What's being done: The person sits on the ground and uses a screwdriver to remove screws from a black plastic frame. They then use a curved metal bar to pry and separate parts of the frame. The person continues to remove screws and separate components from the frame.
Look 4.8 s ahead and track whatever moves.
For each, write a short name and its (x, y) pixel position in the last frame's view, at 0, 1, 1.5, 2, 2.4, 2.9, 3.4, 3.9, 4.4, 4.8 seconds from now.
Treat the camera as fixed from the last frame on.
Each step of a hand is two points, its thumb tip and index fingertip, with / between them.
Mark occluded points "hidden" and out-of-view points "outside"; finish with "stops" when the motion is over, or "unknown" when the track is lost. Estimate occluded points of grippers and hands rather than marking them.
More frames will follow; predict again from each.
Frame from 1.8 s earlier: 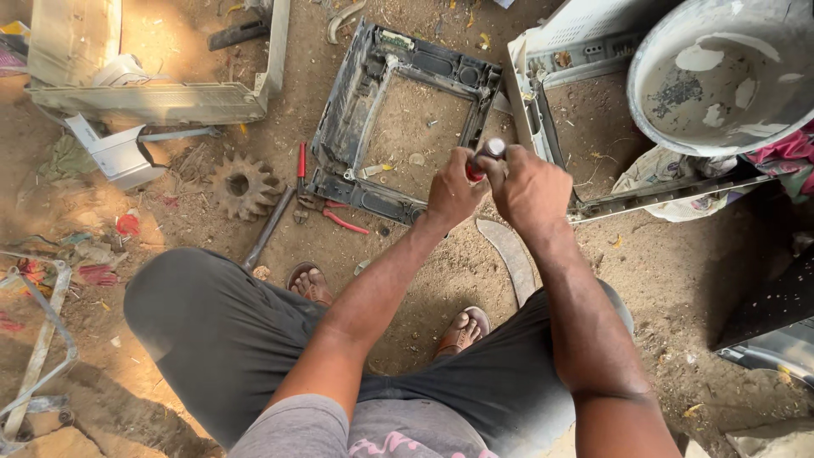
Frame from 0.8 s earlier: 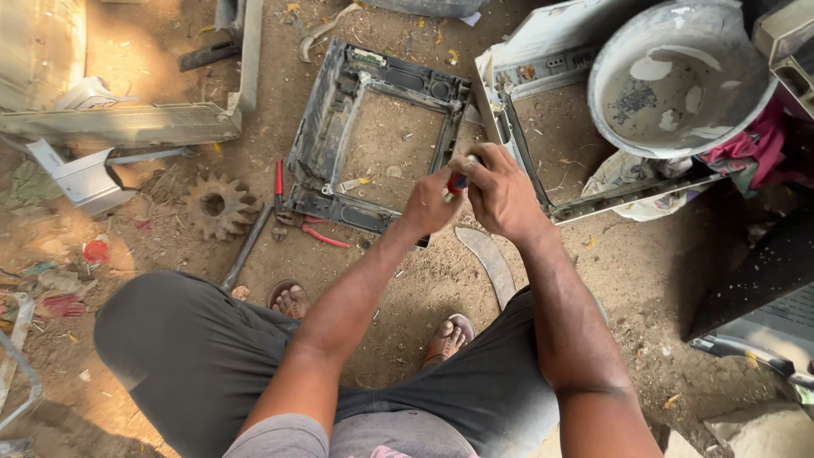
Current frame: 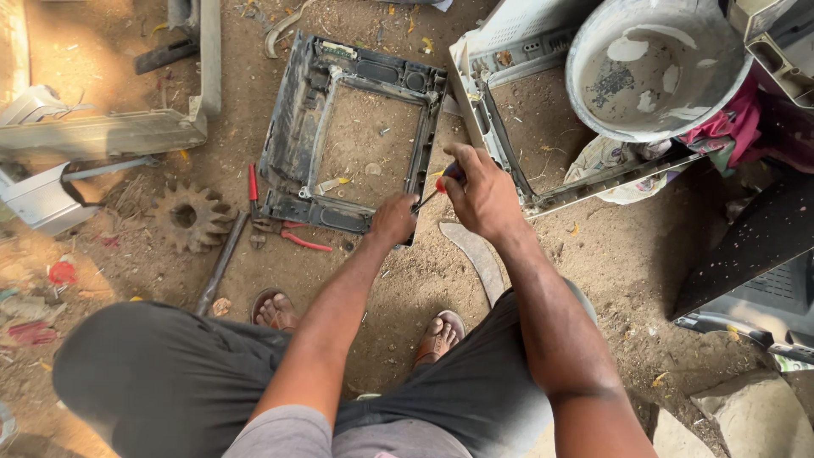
red and blue screwdriver: (441, 184) (471, 163) (474, 150) (502, 167) (482, 156) (423, 153) (426, 154) (427, 151) (433, 144) (420, 138)
black plastic frame: (356, 137) (358, 132) (334, 158) (352, 124) (350, 111) (334, 121) stops
thin rectangular metal band: (369, 142) (371, 131) (345, 172) (342, 137) (340, 125) (325, 127) stops
left hand: (414, 214)/(416, 194) (422, 233)/(404, 201) (317, 274)/(327, 247) (264, 155)/(260, 125) (388, 227)/(380, 214) (327, 228)/(324, 222) (424, 165)/(424, 152) (425, 167)/(426, 159) (431, 163)/(435, 154) (444, 130)/(439, 132)
right hand: (443, 179)/(451, 148) (474, 155)/(484, 142) (475, 141)/(485, 129) (512, 140)/(524, 126) (494, 140)/(505, 123) (426, 150)/(433, 124) (419, 152)/(426, 120) (419, 147)/(436, 121) (427, 141)/(440, 126) (415, 138)/(422, 118)

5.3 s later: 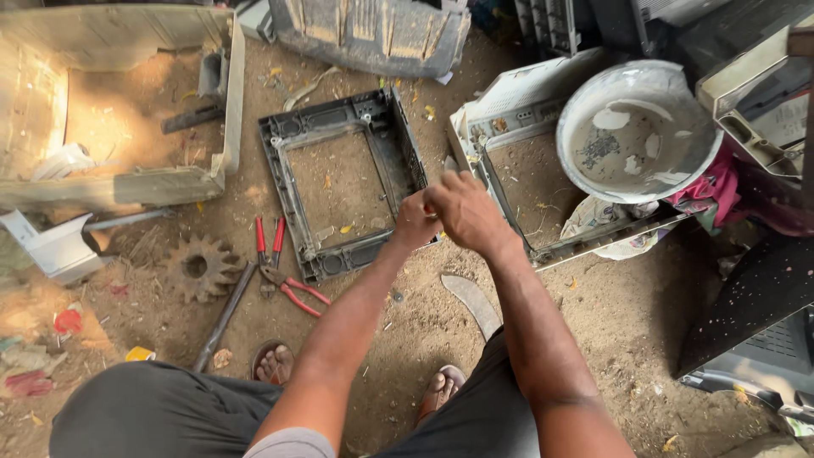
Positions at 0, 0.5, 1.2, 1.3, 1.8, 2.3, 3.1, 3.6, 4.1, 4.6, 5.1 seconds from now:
red and blue screwdriver: (431, 206) (444, 190) (422, 201) (423, 203) (421, 191) (426, 188) (433, 192) (431, 193) (434, 189) (430, 192) (458, 221)
left hand: (449, 200)/(439, 201) (460, 202)/(442, 197) (432, 201)/(432, 193) (431, 198)/(429, 196) (427, 195)/(425, 186) (435, 191)/(435, 186) (441, 195)/(435, 177) (424, 207)/(424, 193) (429, 201)/(421, 195) (411, 226)/(407, 209) (395, 232)/(402, 227)
right hand: (431, 195)/(437, 205) (436, 166)/(432, 177) (435, 200)/(418, 196) (434, 203)/(416, 197) (432, 182)/(420, 170) (431, 180)/(419, 166) (445, 175)/(441, 159) (441, 192)/(425, 165) (433, 183)/(432, 156) (433, 178)/(437, 156) (462, 204)/(467, 180)

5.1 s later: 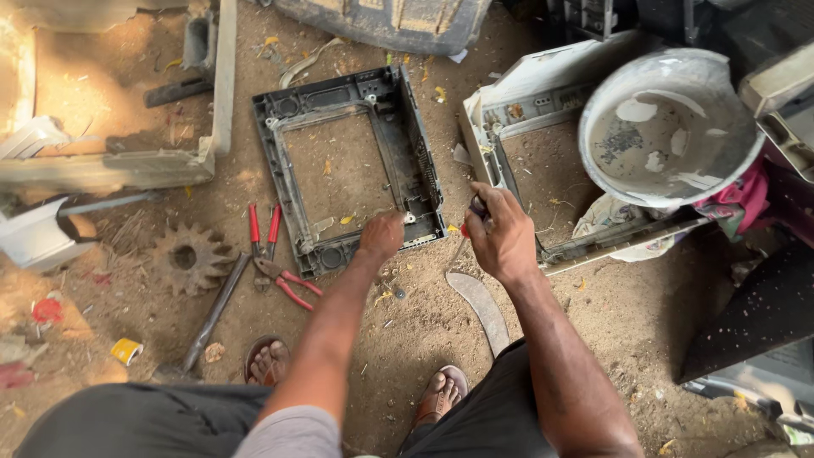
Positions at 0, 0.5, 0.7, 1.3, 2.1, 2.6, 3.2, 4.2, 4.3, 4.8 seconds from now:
red and blue screwdriver: (467, 226) (334, 219) (299, 223) (293, 231) (300, 230) (301, 228) (290, 222) (295, 231) (277, 237) (274, 228)
left hand: (397, 229)/(404, 224) (327, 238)/(330, 228) (304, 239)/(304, 233) (308, 244)/(313, 229) (308, 244)/(307, 236) (307, 244)/(305, 242) (306, 238)/(302, 240) (328, 222)/(319, 221) (273, 232)/(286, 223) (298, 209)/(295, 211)
right hand: (472, 209)/(478, 184) (333, 231)/(338, 198) (284, 239)/(286, 204) (266, 252)/(263, 218) (267, 255)/(277, 223) (265, 251)/(283, 223) (258, 237)/(250, 214) (265, 237)/(265, 237) (248, 232)/(259, 209) (253, 239)/(285, 234)

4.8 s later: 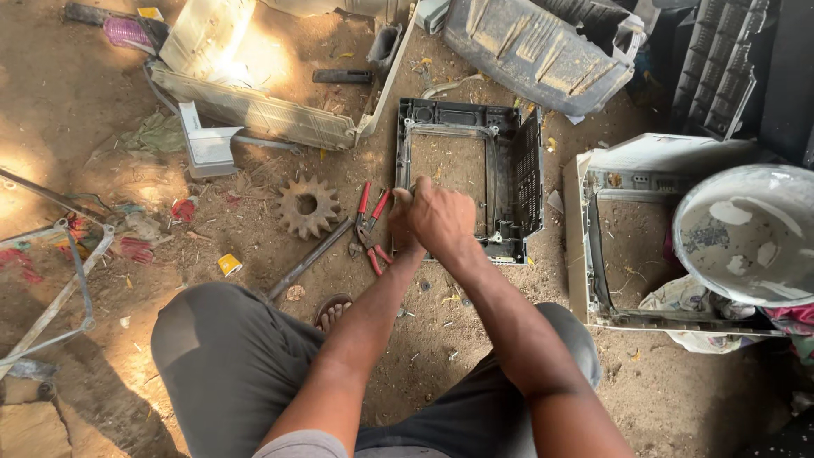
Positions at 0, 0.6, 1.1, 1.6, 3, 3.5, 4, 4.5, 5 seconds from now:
red and blue screwdriver: (411, 204) (420, 204) (418, 211) (417, 204) (436, 205) (464, 218) (500, 268) (492, 288) hidden
thin rectangular metal band: (449, 182) (449, 182) (449, 182) (449, 182) (449, 182) (449, 182) (456, 186) (454, 149) (126, 247)
left hand: (427, 199)/(423, 199) (446, 203)/(429, 209) (440, 208)/(431, 209) (435, 210)/(430, 202) (435, 222)/(422, 213) (449, 251)/(438, 236) (427, 247)/(425, 248) (398, 163)/(397, 163) (118, 294)/(108, 292)
right hand: (407, 200)/(426, 208) (422, 204)/(445, 203) (419, 205)/(439, 206) (415, 212)/(404, 215) (439, 204)/(443, 182) (460, 205)/(462, 187) (495, 263)/(498, 254) (487, 252)/(487, 248) (453, 278)/(460, 278)

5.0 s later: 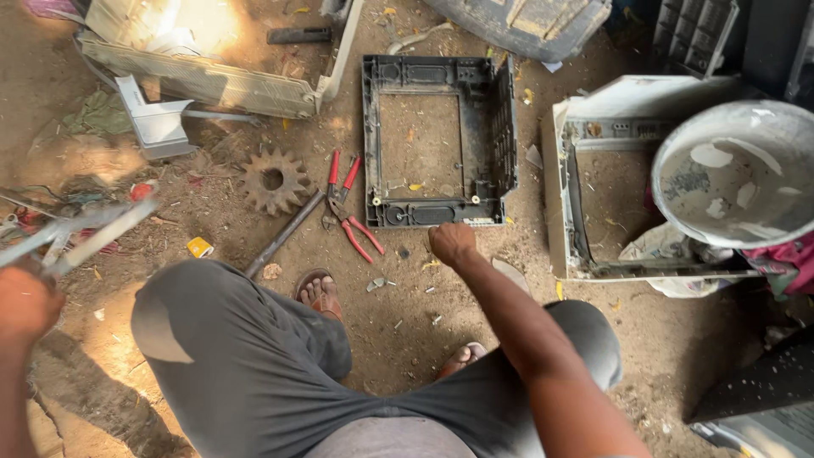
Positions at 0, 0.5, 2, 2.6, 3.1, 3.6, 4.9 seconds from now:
black plastic frame: (438, 142) (450, 141) (434, 98) (456, 102) (483, 108) (461, 125) (479, 110)
thin rectangular metal band: (76, 235) (29, 284) hidden hidden hidden hidden hidden
curved metal blade: (511, 274) (511, 274) (511, 274) (537, 291) (706, 207) (482, 231) (506, 214)
left hand: (78, 285)/(68, 284) (192, 261)/(174, 247) (380, 142)/(376, 124) (365, 114)/(358, 97) (417, 100)/(405, 72) (421, 173)/(408, 185) (436, 192)/(423, 194)
right hand: (436, 236)/(443, 235) (429, 218)/(440, 223) (588, 374)/(585, 364) (599, 383)/(603, 378) (685, 314)/(716, 317) (495, 282)/(504, 293) (495, 277)/(491, 294)

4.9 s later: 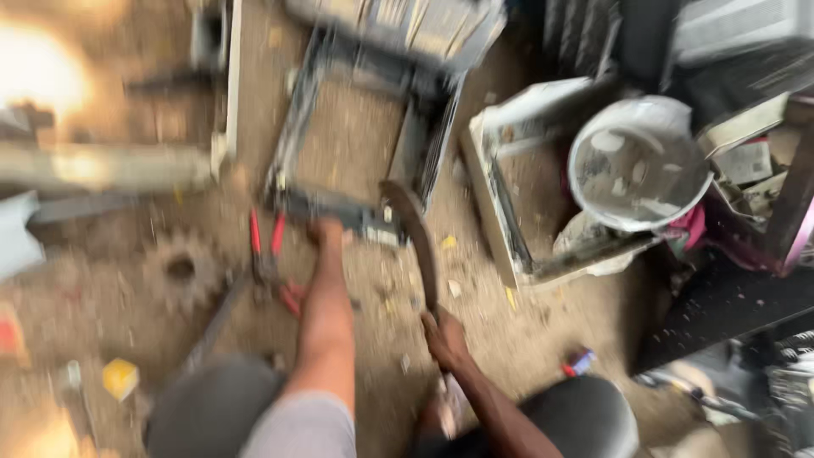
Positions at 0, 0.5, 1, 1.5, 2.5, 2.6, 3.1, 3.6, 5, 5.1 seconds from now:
black plastic frame: (366, 134) (366, 142) (359, 146) (355, 148) (355, 127) (360, 132) (329, 120) (334, 144) (332, 120) (336, 120)
curved metal blade: (422, 248) (416, 272) (434, 307) (615, 337) (378, 256) (379, 260) (612, 359) (463, 166) (468, 192) (679, 287)
left hand: (342, 230)/(329, 234) (338, 232)/(326, 232) (333, 234)/(321, 230) (324, 232)/(310, 226) (256, 119)/(250, 145) (271, 120)/(256, 147) (247, 141)/(219, 172) (253, 158)/(224, 177) (242, 158)/(216, 176) (237, 162)/(213, 178)
right hand: (427, 315)/(426, 331) (425, 326)/(430, 344) (458, 302)/(463, 304) (472, 317)/(460, 325) (391, 321)/(393, 324) (388, 318)/(390, 321) (396, 287)/(396, 284) (413, 261)/(417, 253) (447, 286)/(438, 297) (549, 295)/(515, 285)

